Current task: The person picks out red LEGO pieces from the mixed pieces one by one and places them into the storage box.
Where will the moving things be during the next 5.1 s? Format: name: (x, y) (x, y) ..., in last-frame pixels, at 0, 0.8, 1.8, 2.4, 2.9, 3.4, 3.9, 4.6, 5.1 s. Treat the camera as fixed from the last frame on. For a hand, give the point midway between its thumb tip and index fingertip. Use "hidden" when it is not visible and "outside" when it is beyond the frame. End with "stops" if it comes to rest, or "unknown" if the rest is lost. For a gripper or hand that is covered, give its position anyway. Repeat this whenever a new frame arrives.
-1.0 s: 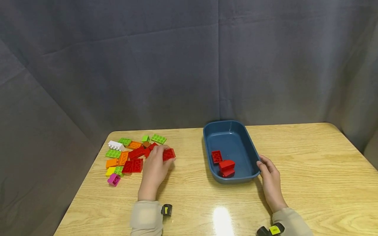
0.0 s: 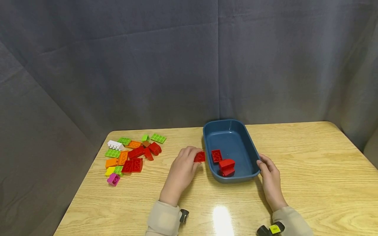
red LEGO brick: (199, 157) (223, 165) (229, 166) (224, 161) (228, 155) stops
left hand: (201, 154) (222, 162) (226, 163) (220, 160) (211, 155) (194, 149) (174, 148) (153, 152) (145, 155)

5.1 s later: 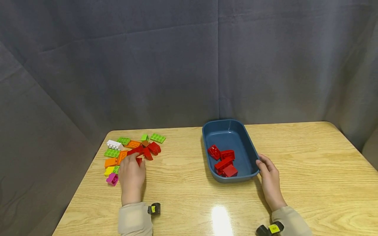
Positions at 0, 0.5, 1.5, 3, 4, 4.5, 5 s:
red LEGO brick: (139, 161) (137, 162) (145, 159) (176, 152) (214, 159) (224, 164) (226, 163)
left hand: (145, 155) (142, 158) (150, 155) (180, 149) (214, 158) (222, 162) (223, 163)

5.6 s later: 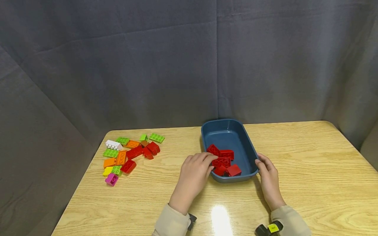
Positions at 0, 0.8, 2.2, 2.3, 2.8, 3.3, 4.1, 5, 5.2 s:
red LEGO brick: (129, 167) (129, 167) (129, 167) (132, 164) (138, 166) (140, 163) (150, 155) (178, 153) (185, 153)
left hand: (214, 160) (182, 153) (139, 160) (139, 160) (142, 161) (143, 158) (155, 151) (181, 150) (187, 150)

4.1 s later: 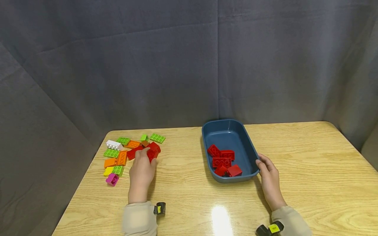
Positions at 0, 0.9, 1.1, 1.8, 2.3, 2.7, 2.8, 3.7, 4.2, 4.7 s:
red LEGO brick: (151, 155) (179, 153) (186, 153) (212, 158) (224, 163) (225, 164) (225, 167) (223, 171) stops
left hand: (155, 152) (182, 150) (188, 150) (212, 155) (221, 161) (222, 161) (222, 161) (205, 155) (187, 152) (165, 149)

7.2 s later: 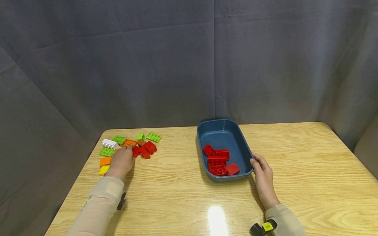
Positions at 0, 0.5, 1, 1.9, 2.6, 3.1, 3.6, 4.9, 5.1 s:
long red LEGO brick: (136, 151) (134, 147) (139, 143) (162, 142) (188, 143) (203, 146) (217, 151) (233, 156) (233, 158)
left hand: (137, 152) (135, 148) (141, 143) (164, 142) (188, 143) (203, 146) (214, 150) (229, 155) (229, 155)

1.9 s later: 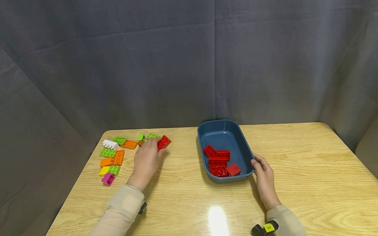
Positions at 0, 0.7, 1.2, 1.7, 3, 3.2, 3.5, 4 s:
long red LEGO brick: (163, 143) (189, 144) (204, 147) (218, 151) (234, 157) stops
left hand: (165, 143) (189, 144) (203, 147) (215, 151) (230, 155) (229, 156) (228, 156) (224, 153)

